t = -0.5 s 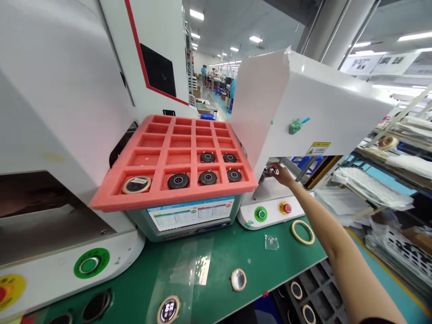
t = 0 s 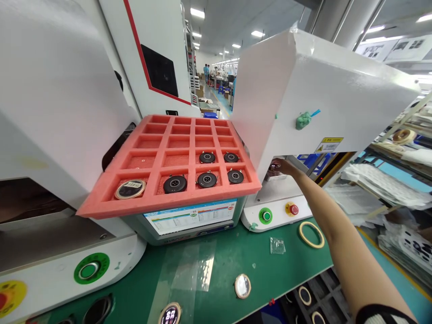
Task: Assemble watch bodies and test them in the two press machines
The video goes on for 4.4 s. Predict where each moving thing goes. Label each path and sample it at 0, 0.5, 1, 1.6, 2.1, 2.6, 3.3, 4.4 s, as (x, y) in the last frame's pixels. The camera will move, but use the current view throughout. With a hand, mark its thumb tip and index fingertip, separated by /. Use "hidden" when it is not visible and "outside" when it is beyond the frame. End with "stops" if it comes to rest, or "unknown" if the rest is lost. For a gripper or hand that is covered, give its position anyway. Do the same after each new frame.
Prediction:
rose-gold watch with lit display: (170, 315) (170, 315) (170, 315) (162, 322) hidden hidden hidden hidden
right hand: (270, 164)/(269, 161) (266, 173)/(268, 168) (207, 239)/(210, 231) (191, 294)/(197, 295) unknown

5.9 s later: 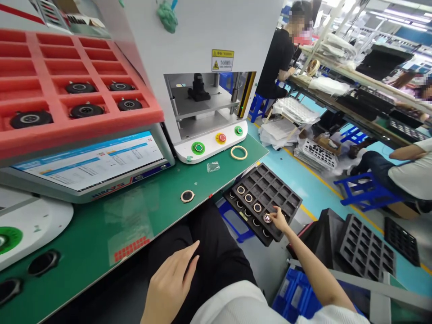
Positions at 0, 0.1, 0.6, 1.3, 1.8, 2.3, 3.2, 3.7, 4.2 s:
rose-gold watch with lit display: (268, 218) (266, 218) (263, 225) stops
rose-gold watch body with black back: (187, 195) (187, 195) (187, 195) (134, 270) outside outside outside outside outside
left hand: (195, 256)/(199, 244) (192, 257)/(198, 245) (159, 264)/(157, 245) outside/(133, 271) outside outside outside unknown
right hand: (266, 211)/(267, 208) (265, 211)/(267, 208) (193, 199)/(197, 189) outside/(93, 247) outside outside unknown

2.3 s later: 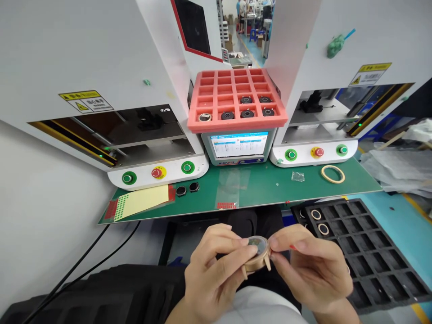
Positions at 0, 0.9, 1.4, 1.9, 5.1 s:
rose-gold watch body with black back: (255, 254) (248, 249) (246, 254) (222, 231) outside
right hand: (276, 254)/(299, 247) (270, 249)/(288, 241) (273, 259)/(281, 270) (264, 244)/(275, 249) unknown

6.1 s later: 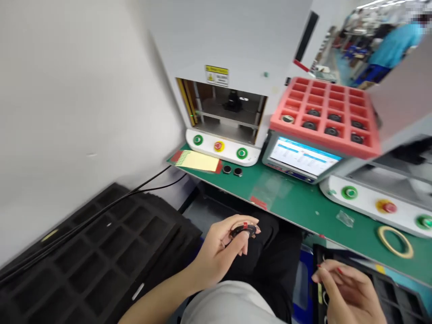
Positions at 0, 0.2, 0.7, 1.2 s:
rose-gold watch body with black back: (244, 231) (272, 239) (265, 237) (265, 243)
left hand: (248, 230)/(257, 225) (274, 233)/(287, 243) (258, 219)/(275, 243) (257, 234)/(277, 254)
right hand: (323, 271)/(340, 273) (326, 270)/(344, 274) (317, 267)/(332, 268) (313, 267)/(330, 268)

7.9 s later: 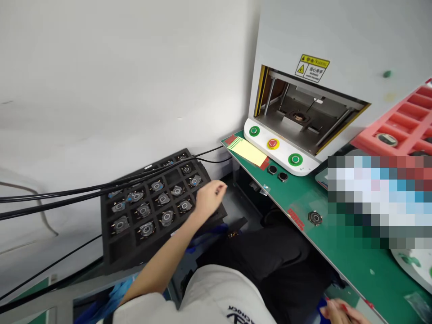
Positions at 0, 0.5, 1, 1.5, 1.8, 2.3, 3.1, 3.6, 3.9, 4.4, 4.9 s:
rose-gold watch body with black back: hidden (202, 194) (202, 194) (202, 194) (202, 194) (202, 194) (202, 194) (203, 192) (203, 193) (274, 215) (314, 241)
small clear protective film: hidden (196, 180) (223, 175) (259, 182) (258, 176) (252, 172) (258, 176) stops
left hand: (227, 187)/(225, 188) (197, 176)/(193, 177) (220, 171)/(220, 174) (258, 174)/(256, 173) (256, 173)/(253, 171) (254, 177)/(254, 172) (259, 203)/(272, 188) (206, 193)/(201, 194) (206, 192)/(201, 195) (282, 220)/(283, 215) (326, 243)/(331, 250)

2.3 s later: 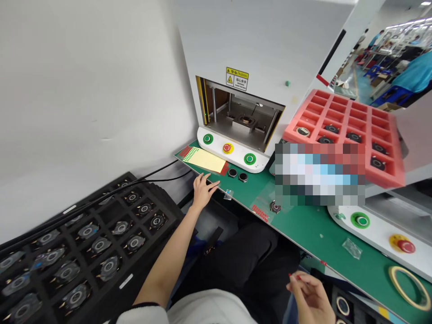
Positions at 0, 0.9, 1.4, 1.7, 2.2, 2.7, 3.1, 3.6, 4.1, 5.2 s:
rose-gold watch body with black back: (157, 221) (157, 221) (160, 219) (159, 219) (227, 222) (261, 236) (266, 240) (285, 260) (292, 287) (287, 275)
left hand: (217, 186)/(216, 181) (225, 211)/(234, 192) (162, 219)/(157, 221) (162, 218)/(156, 223) (232, 226)/(235, 220) (267, 235)/(275, 238) (279, 237)/(269, 238) (278, 268)/(292, 237) (284, 301)/(310, 269) (275, 286)/(301, 262)

